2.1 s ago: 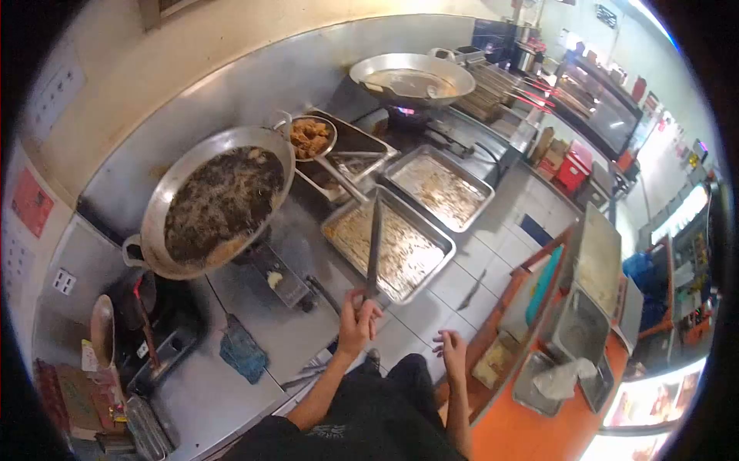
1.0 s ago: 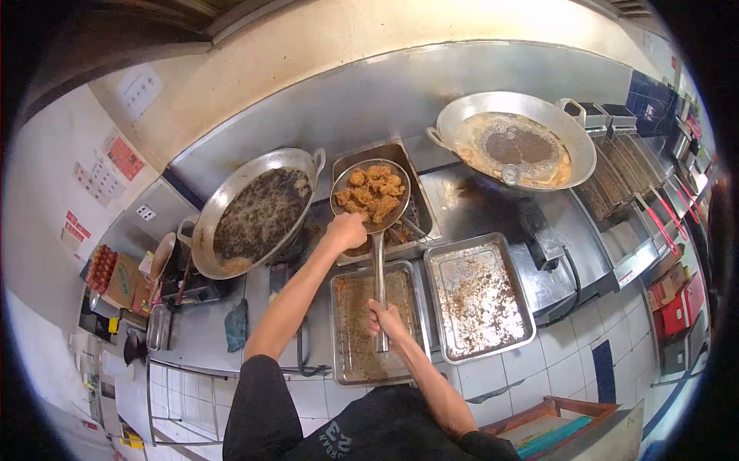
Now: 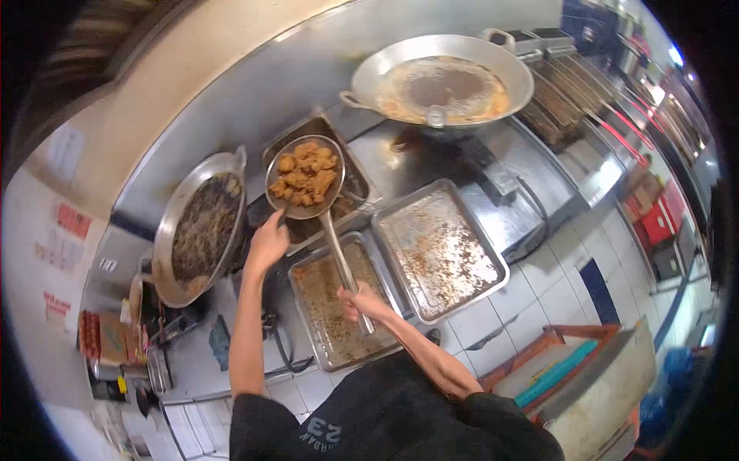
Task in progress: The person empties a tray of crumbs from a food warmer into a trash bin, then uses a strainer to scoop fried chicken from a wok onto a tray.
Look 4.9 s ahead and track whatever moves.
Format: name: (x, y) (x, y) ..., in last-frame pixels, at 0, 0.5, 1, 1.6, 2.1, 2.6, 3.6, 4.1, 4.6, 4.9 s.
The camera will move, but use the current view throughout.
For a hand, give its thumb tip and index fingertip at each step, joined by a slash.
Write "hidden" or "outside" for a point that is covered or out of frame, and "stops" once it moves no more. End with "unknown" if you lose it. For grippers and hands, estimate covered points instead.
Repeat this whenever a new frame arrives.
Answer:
large long-handled wire strainer: (306, 177) (374, 207) (439, 259) (451, 244) (455, 219) (472, 208) (464, 231) (378, 228) (274, 191) (203, 185)
black-handled kitchen knife: (284, 213) (309, 224) (339, 236) (422, 258) (397, 267) (414, 227) (392, 259) (289, 323) stops
batch of fried chicken pieces: (305, 174) (377, 198) (452, 243) (453, 231) (423, 241) (432, 236) (409, 251) stops
left hand: (284, 224)/(282, 208) (321, 283)/(311, 259) (333, 285)/(328, 258) (421, 280)/(415, 259) (401, 288)/(394, 267) (419, 257)/(411, 236) (382, 299)/(385, 289) (291, 345)/(289, 344) (333, 183)/(337, 185) (334, 182)/(338, 188)
right hand: (341, 288)/(347, 293) (433, 388)/(439, 387) (448, 413)/(455, 412) (460, 392)/(466, 388) (479, 377)/(485, 373) (477, 375)/(482, 371) (471, 387)/(475, 386) (459, 399)/(461, 398) (419, 408)/(428, 400) (400, 396)/(409, 389)

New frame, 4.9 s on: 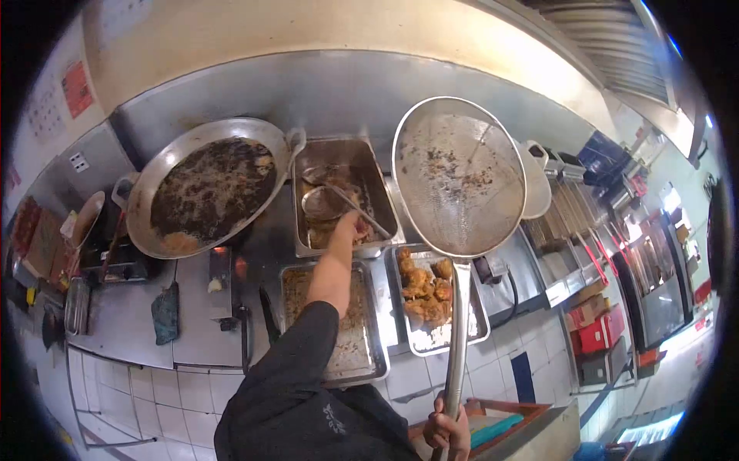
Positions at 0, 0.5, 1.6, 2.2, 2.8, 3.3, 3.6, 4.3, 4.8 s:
large long-handled wire strainer: (458, 177) (458, 125) (181, 158) (144, 199) (167, 194) (166, 196) (160, 198) (161, 196) (168, 192)
small fine-mesh skimmer: (324, 203) (327, 198) (156, 176) (171, 186) (188, 166) (169, 163) (151, 198) (185, 169) (149, 191)
left hand: (358, 206)/(361, 214) (353, 234)/(354, 233) (139, 220)/(135, 222) (154, 210)/(155, 216) (162, 209)/(165, 189) (142, 216)/(142, 193) (128, 242)/(128, 241) (154, 218)/(156, 193) (129, 230)/(127, 224)
right hand: (438, 412)/(440, 407) (462, 347)/(463, 347) (236, 189)/(246, 176) (167, 197)/(178, 231) (196, 262)/(207, 283) (207, 244)/(219, 266) (193, 246)/(205, 269) (188, 266)/(193, 284) (220, 246)/(231, 267)

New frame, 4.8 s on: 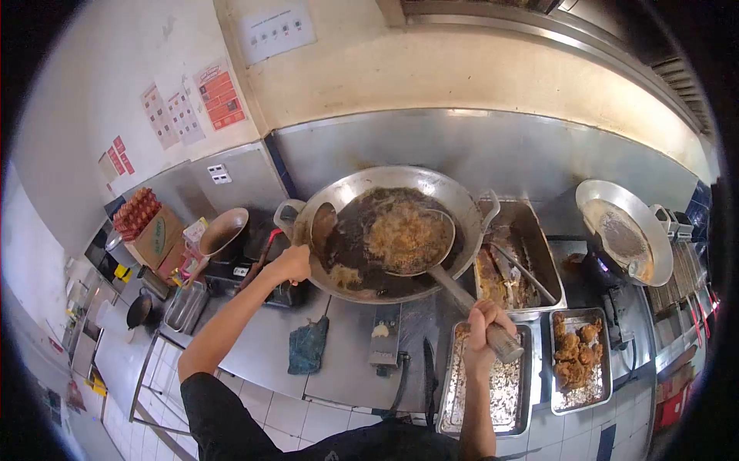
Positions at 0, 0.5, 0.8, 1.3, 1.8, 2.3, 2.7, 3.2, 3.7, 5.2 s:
large long-handled wire strainer: (413, 242) (415, 245) (406, 239) (403, 234) (400, 230) (402, 234) (395, 230) (397, 235) (401, 237) (608, 158)
small fine-mesh skimmer: (323, 225) (350, 217) (372, 210) (341, 198) (374, 197) (386, 204) (351, 196) (331, 205) (324, 257) (499, 238)
batch of fried chicken pieces: (405, 235) (403, 238) (399, 231) (397, 227) (395, 226) (396, 232) (391, 229) (400, 235) (404, 238) (611, 159)
left hand: (308, 263)/(304, 254) (342, 259)/(339, 244) (351, 262)/(352, 235) (331, 235)/(331, 218) (339, 231)/(348, 206) (330, 245)/(347, 218) (312, 253)/(317, 225) (313, 296)/(308, 268) (333, 352)/(322, 331) (506, 344)/(494, 320)
right hand: (477, 306)/(484, 327) (448, 325)/(453, 345) (442, 317)/(444, 336) (400, 352)/(411, 353) (396, 342)/(408, 348) (419, 319)/(406, 313) (417, 332)/(406, 327) (431, 385)/(421, 375) (442, 403)/(431, 390) (659, 287)/(653, 277)

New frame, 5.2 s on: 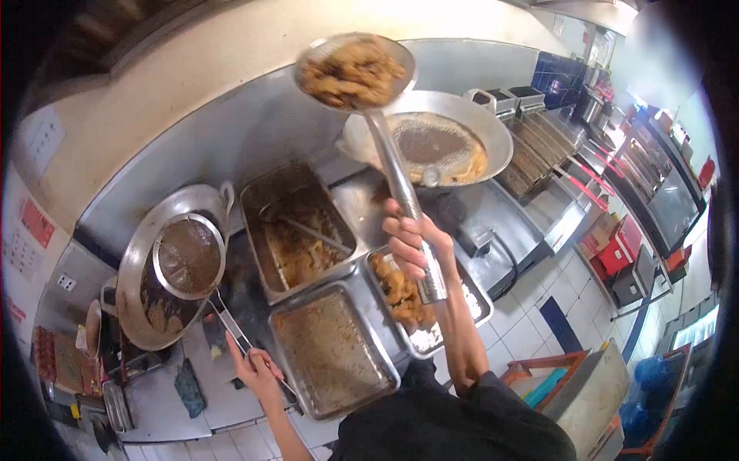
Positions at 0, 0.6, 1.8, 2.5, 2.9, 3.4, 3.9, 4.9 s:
large long-handled wire strainer: (354, 74) (440, 134) (424, 146) (424, 146) (422, 151) (435, 150) (447, 144) (453, 139)
small fine-mesh skimmer: (189, 256) (307, 194) (319, 215) (281, 304) (276, 300) (308, 256) (448, 102) (472, 120)
batch of fried chicken pieces: (352, 74) (439, 133) (420, 143) (420, 143) (418, 148) (429, 146) (442, 141) (454, 139)
left hand: (252, 346)/(229, 329) (361, 284)/(334, 267) (379, 300)/(350, 287) (359, 373)/(331, 363) (349, 372)/(322, 361) (379, 336)/(348, 323) (423, 161)/(418, 135) (441, 145)/(446, 129)
right hand: (411, 216)/(396, 205) (508, 190)/(499, 187) (488, 244)/(484, 251) (492, 239)/(486, 246) (484, 182)/(458, 190) (490, 187)/(490, 195) (512, 187)/(516, 196) (531, 178)/(529, 182)

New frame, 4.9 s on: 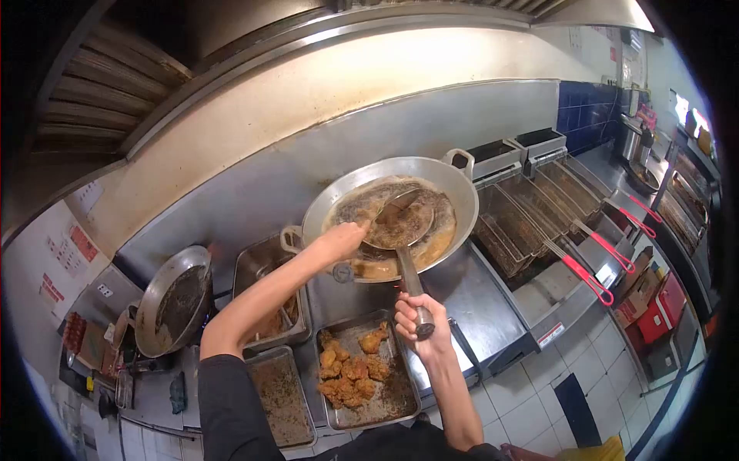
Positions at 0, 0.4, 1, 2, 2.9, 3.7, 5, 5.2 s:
small fine-mesh skimmer: (398, 205) (371, 198) (382, 195) (378, 204) (388, 208) (377, 186) (394, 211) (388, 192)
left hand: (351, 240)/(362, 220) (330, 233)/(345, 208) (334, 234)/(347, 208) (338, 234)/(352, 209) (342, 231)/(355, 211) (333, 222)/(349, 196) (358, 216)/(361, 207) (349, 213)/(361, 198)
right hand: (413, 294)/(411, 298) (411, 296)/(407, 299) (402, 294)/(398, 295) (399, 294)/(396, 300) (397, 292)/(396, 299) (397, 300)/(395, 307) (406, 295)/(405, 302) (402, 293)/(401, 299)

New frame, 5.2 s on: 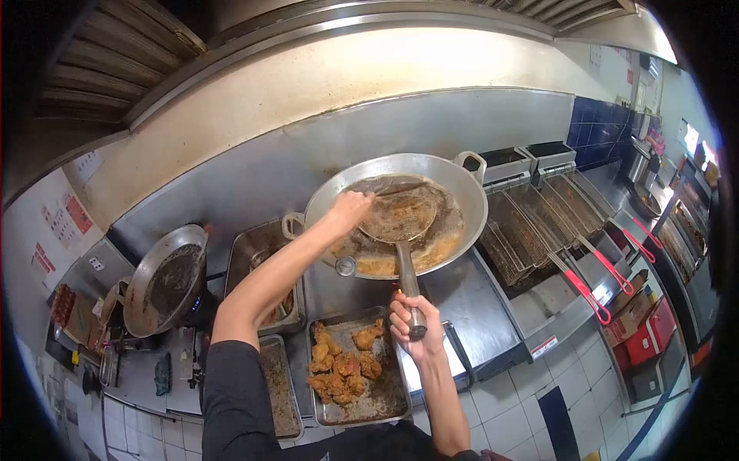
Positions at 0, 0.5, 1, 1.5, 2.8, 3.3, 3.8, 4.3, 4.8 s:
small fine-mesh skimmer: (400, 188) (403, 203) (399, 198) (399, 217) (372, 189) (256, 205) (237, 308) (223, 297) (206, 317)
left hand: (358, 205)/(371, 191) (358, 210)/(366, 200) (345, 211)/(371, 197) (325, 225)/(361, 209) (313, 221)/(332, 198) (235, 284)/(231, 264) (248, 351)/(251, 344) (240, 326)/(248, 326) (217, 335)/(217, 333)
right hand: (410, 294)/(408, 300) (402, 295)/(401, 303) (401, 292)/(402, 300) (410, 292)/(410, 299) (415, 289)/(395, 297) (457, 369)/(446, 373) (430, 314)/(414, 314) (408, 390)/(405, 391) (380, 364)/(384, 363)

